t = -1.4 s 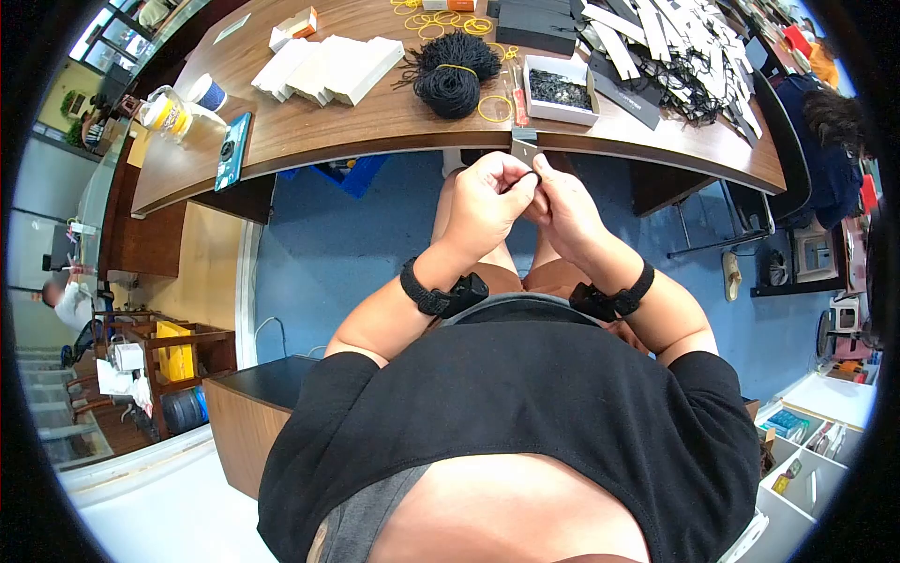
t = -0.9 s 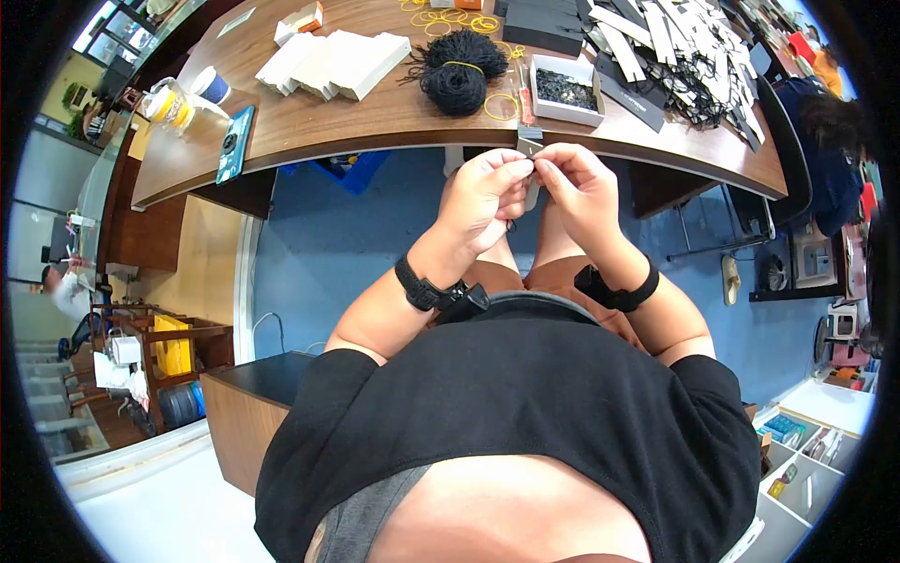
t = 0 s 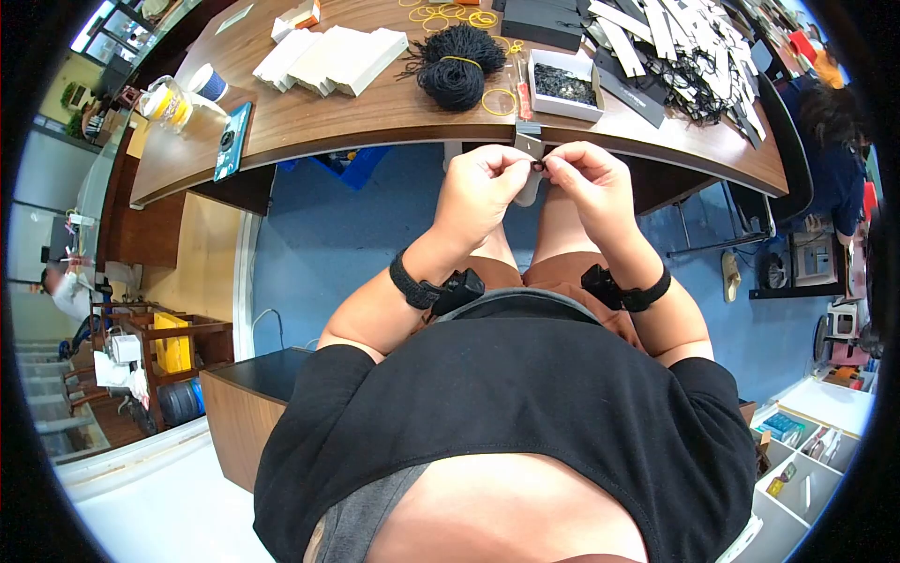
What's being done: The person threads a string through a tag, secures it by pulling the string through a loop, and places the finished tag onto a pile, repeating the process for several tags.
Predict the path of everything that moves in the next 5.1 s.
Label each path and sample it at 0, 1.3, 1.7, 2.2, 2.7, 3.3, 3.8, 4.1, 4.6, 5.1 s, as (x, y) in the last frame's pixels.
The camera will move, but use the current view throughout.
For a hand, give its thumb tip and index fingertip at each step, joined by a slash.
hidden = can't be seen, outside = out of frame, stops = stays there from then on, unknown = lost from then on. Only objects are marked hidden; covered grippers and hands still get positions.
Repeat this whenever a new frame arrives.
white paper tag: (530, 148) (530, 148) (530, 148) (530, 148) (530, 148) (518, 147) (516, 176) (517, 175) (531, 156) (521, 198)
black string: (539, 163) (532, 175) (517, 167) (529, 143) (529, 153) (525, 153) (517, 178) (525, 187) (509, 170) (524, 175)
left hand: (531, 168)/(537, 162) (507, 169)/(507, 172) (512, 163)/(512, 171) (511, 153)/(505, 153) (524, 161)/(522, 158) (526, 164)/(526, 167) (516, 182)/(522, 187) (518, 183)/(522, 188) (489, 182)/(489, 184) (493, 164)/(507, 165)
right hand: (550, 165)/(548, 161) (571, 195)/(570, 179) (521, 174)/(525, 172) (545, 148)/(544, 151) (547, 150)/(550, 136) (534, 155)/(535, 142) (525, 181)/(530, 174) (532, 154)/(531, 152) (561, 151)/(541, 134) (520, 171)/(519, 161)

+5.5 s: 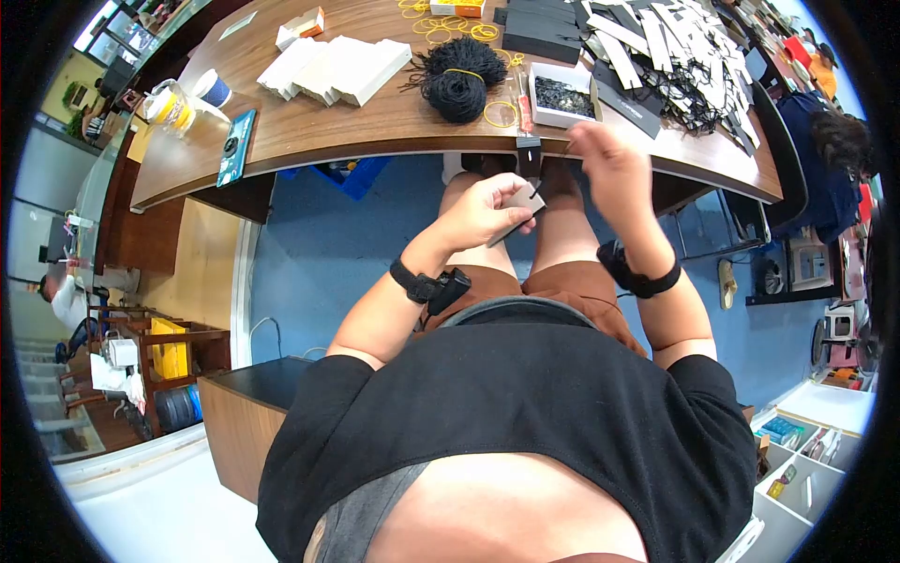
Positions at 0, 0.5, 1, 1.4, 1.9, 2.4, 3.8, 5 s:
white paper tag: (517, 210) (544, 198) hidden hidden hidden hidden hidden hidden
left hand: (531, 206)/(540, 193) (541, 203)/(538, 170) (365, 83)/(355, 80) (500, 196)/(496, 194) (523, 184)/(518, 182) (516, 171)/(507, 176) (414, 91)/(388, 62) (498, 145)/(511, 160)
right hand: (578, 137)/(574, 137) (558, 195)/(568, 195) (669, 70)/(686, 57) (533, 173)/(524, 176) (531, 185)/(532, 186) (524, 174)/(526, 180) (522, 118)/(524, 111) (531, 175)/(528, 173)

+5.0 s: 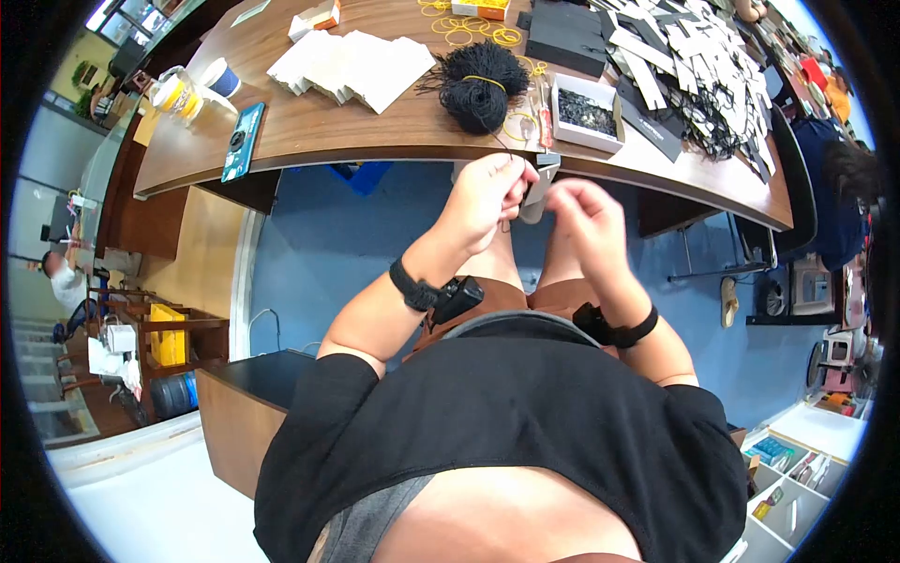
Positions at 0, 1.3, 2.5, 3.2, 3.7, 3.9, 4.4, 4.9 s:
black string: (516, 153) (587, 184) (551, 158) (553, 163) (558, 172) (566, 176) (558, 175) (565, 178)
left hand: (519, 163)/(531, 181) (559, 198)/(582, 186) (538, 167)/(541, 173) (546, 178)/(546, 181) (554, 184)/(550, 182) (556, 190)/(557, 185) (548, 187)/(547, 182) (546, 186)/(540, 185)
right hand: (551, 198)/(547, 194) (575, 201)/(567, 182) (621, 98)/(615, 106) (603, 170)/(603, 172) (584, 178)/(582, 178) (568, 185)/(568, 177) (569, 188)/(571, 163) (587, 191)/(593, 184)

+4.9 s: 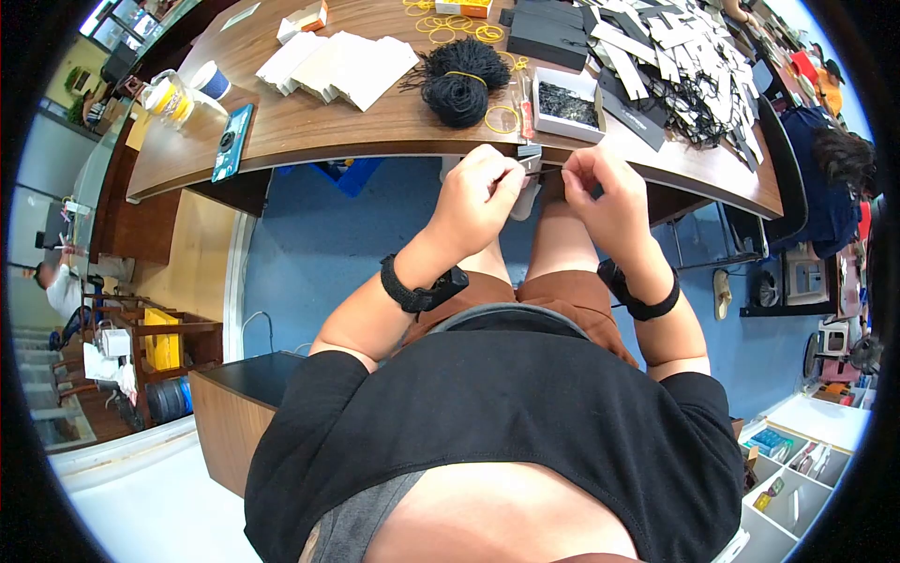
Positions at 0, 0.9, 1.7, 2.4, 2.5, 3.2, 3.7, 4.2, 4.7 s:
black string: (543, 165) (534, 191) (536, 200) (522, 194) (530, 192) (540, 186) stops
left hand: (524, 173)/(519, 173) (530, 200)/(534, 198) (529, 195)/(530, 197) (526, 200)/(524, 195) (528, 196)/(525, 193) (530, 189)/(536, 190) (532, 188)/(538, 188) (528, 182)/(535, 185) (537, 192)/(539, 185)
right hand: (565, 177)/(571, 170) (547, 186)/(537, 183) (547, 201)/(553, 199) (539, 200)/(538, 199) (544, 193)/(537, 197) (548, 190)/(542, 187) (548, 189)/(543, 194) (549, 193)/(547, 184) (549, 192)/(555, 187)

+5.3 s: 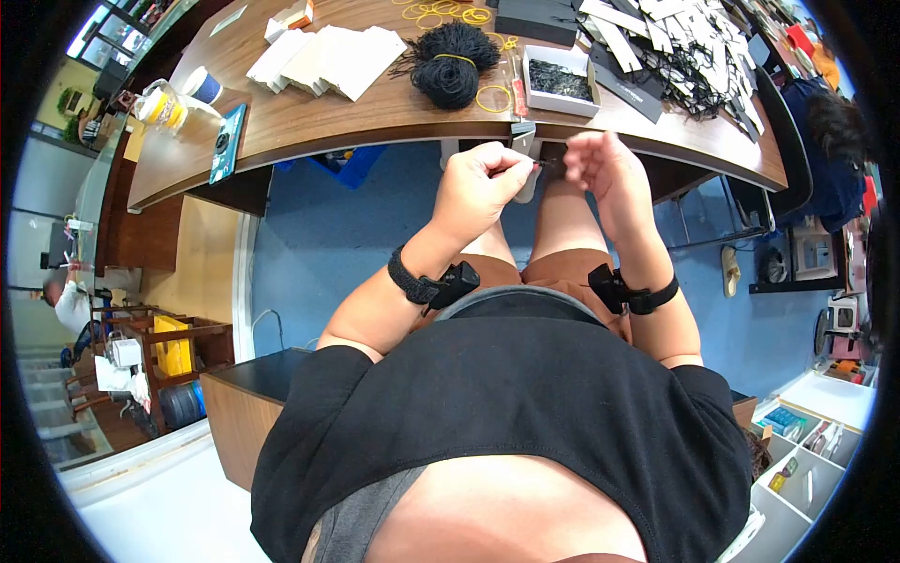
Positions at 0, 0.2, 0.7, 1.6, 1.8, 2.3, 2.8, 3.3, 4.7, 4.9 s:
black string: (543, 163) (539, 166) (533, 170) (534, 180) (524, 140) (520, 152) (525, 153) (524, 153) (504, 167) (507, 167)
left hand: (530, 168)/(532, 170) (532, 171)/(533, 172) (502, 160)/(501, 164) (516, 177)/(508, 176) (510, 149)/(503, 147) (516, 161)/(516, 158) (518, 165)/(522, 162) (518, 165)/(523, 164) (495, 177)/(496, 182) (498, 176)/(497, 183)
right hand: (591, 141)/(570, 146) (546, 172)/(545, 153) (565, 182)/(562, 182) (547, 155)/(542, 156) (538, 141)/(535, 146) (541, 145)/(540, 124) (534, 152)/(530, 134) (534, 151)/(534, 139) (559, 140)/(551, 145) (558, 145)/(539, 134)

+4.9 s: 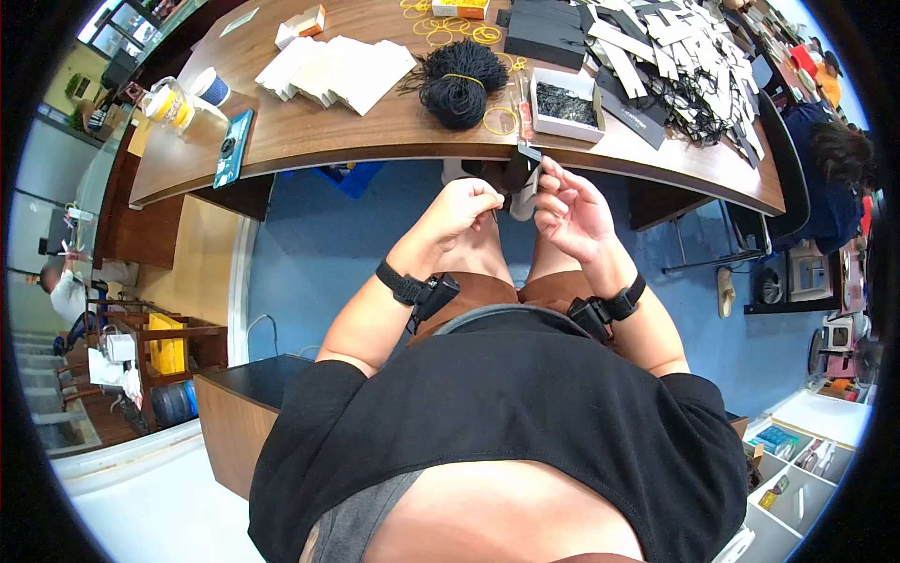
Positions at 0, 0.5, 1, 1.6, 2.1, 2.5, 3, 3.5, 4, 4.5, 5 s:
white paper tag: (532, 184) (521, 209) (509, 235) (544, 226) hidden hidden hidden hidden hidden hidden hidden
white paper tag: hidden hidden hidden hidden hidden (450, 100) (530, 201) (520, 170) stops
black string: (510, 190) (522, 195) (535, 201) hidden hidden hidden hidden hidden hidden hidden hidden
black string: hidden hidden hidden hidden hidden hidden hidden hidden (460, 116) (548, 217) (529, 185)
left hand: (501, 198)/(500, 205) (509, 192)/(527, 192) (529, 235)/(531, 242) (543, 219)/(527, 222) (371, 94)/(362, 87) (422, 119)/(417, 118) (522, 193)/(518, 194) (468, 145)/(462, 144) (449, 119)/(459, 104) (500, 189)/(517, 242) (524, 171)/(533, 188)
right hand: (562, 171)/(544, 159) (524, 198)/(519, 180) (582, 177)/(576, 165) (559, 220)/(564, 217) (638, 97)/(659, 72) (543, 180)/(543, 159) (529, 198)/(534, 200) (488, 122)/(499, 116) (473, 124)/(478, 123) (551, 190)/(556, 189) (536, 245)/(536, 239)

